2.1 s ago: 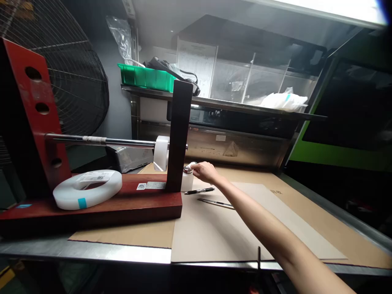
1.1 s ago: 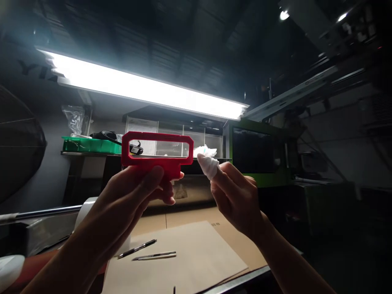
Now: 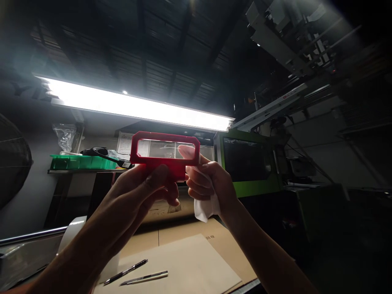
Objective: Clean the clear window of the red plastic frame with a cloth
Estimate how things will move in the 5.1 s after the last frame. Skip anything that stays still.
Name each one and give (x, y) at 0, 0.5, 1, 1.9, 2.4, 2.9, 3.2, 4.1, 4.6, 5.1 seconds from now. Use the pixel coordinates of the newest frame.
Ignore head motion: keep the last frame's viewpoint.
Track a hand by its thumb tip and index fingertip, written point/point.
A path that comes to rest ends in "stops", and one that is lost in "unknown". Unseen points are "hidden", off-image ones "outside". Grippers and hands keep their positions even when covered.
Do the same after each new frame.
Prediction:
red plastic frame with clear window: (165, 155) (167, 158) (162, 160) (159, 165) (155, 165) (158, 166) (161, 167) (158, 171) outside outside
white cloth: (205, 204) (201, 207) (196, 206) (190, 212) (192, 200) (182, 188) (166, 175) (177, 175) (191, 292) (102, 276)
left hand: (170, 169)/(178, 175) (172, 173)/(179, 181) (168, 175)/(174, 180) (164, 179)/(170, 182) (159, 177)/(167, 182) (164, 177)/(170, 186) (169, 184)/(168, 189) (165, 181)/(168, 189) outside unknown
right hand: (198, 169)/(186, 159) (202, 172)/(181, 158) (194, 173)/(181, 164) (194, 175)/(182, 164) (197, 174)/(189, 171) (192, 197)/(169, 188) (172, 185)/(161, 173) (188, 188)/(171, 181) (162, 259)/(176, 279) (79, 259)/(81, 264)

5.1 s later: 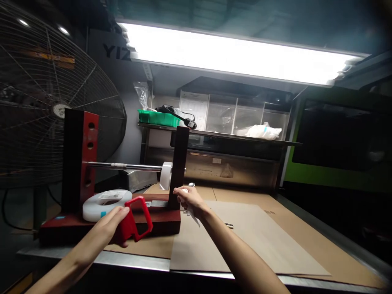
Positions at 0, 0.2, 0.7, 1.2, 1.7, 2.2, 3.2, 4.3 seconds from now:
red plastic frame with clear window: (151, 225) (140, 215) (150, 207) (162, 205) stops
white cloth: (191, 208) (183, 207) (179, 200) (182, 218) (182, 219) (180, 219) (181, 218) (203, 223)
right hand: (174, 190)/(175, 194) (167, 188)/(170, 192) (167, 198)/(169, 201) (169, 217)/(171, 221) (170, 218)/(171, 222) (170, 219)/(172, 222) (176, 220)/(167, 205) (177, 229)/(161, 212)

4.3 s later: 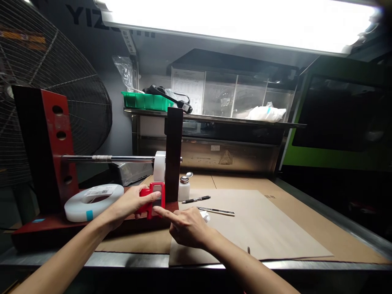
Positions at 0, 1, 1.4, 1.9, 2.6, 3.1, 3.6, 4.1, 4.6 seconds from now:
red plastic frame with clear window: (153, 201) (154, 202) (153, 204) (152, 207) (152, 224) (160, 228) (148, 213) (144, 203) (146, 198)
white cloth: (204, 216) (209, 195) (211, 188) (214, 188) (228, 223) (194, 219) (181, 211) (170, 205) (175, 194)
metal tweezers: (216, 211) (190, 183) (172, 184) (181, 185) (223, 214) stops
left hand: (165, 192)/(161, 194) (166, 192)/(158, 198) (165, 193)/(159, 198) (162, 197)/(157, 206) (163, 203)/(160, 213) (159, 215)/(149, 231) (142, 191)/(139, 199) (138, 192)/(138, 196) (138, 185)/(141, 189)
right hand: (176, 224)/(156, 208) (194, 187)/(191, 187) (182, 183)/(180, 185) (189, 186)/(185, 189) (203, 204)/(201, 207) (170, 218)/(171, 223) (158, 220)/(159, 221) (156, 205)/(158, 207) (161, 183)/(164, 187)

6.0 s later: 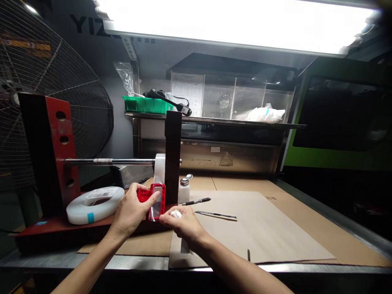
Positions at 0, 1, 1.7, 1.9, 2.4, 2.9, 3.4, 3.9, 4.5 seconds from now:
white cloth: (177, 216) (172, 215) (167, 221) (167, 219) (170, 211) (173, 210) hidden hidden (214, 188)
metal tweezers: (217, 215) (217, 215) (217, 215) (217, 215) (217, 215) (217, 215) (214, 214) (189, 184) (177, 187)
left hand: (159, 191)/(147, 192) (158, 191)/(147, 190) (148, 186)/(145, 192) (146, 187)/(144, 193) (146, 188)/(144, 193) (145, 189)/(144, 193) (156, 188)/(147, 195) stops
right hand: (158, 219)/(164, 222) (163, 220)/(152, 218) (162, 224)/(155, 216) (162, 224)/(155, 217) (164, 216)/(154, 199) (171, 207)/(164, 189) (218, 216)/(221, 214) (197, 190)/(194, 189) (188, 186)/(183, 190)

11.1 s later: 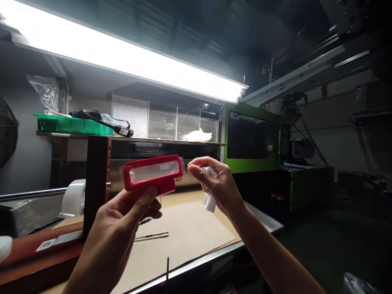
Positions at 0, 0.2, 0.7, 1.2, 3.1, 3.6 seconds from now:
red plastic frame with clear window: (153, 176) (157, 170) (155, 169) (151, 166) (145, 165) (146, 164)
white cloth: (210, 189) (211, 176) (203, 168) (177, 194) (195, 173) (193, 176)
left hand: (159, 191)/(155, 189) (161, 187)/(159, 183) (161, 184)/(159, 179) (157, 178)/(159, 173) (153, 180)/(150, 179) (149, 175)/(150, 174)
right hand: (187, 171)/(189, 170) (188, 156)/(189, 156) (181, 162)/(183, 163) (162, 188)/(159, 187) (167, 142)/(172, 153) (171, 142)/(173, 154)

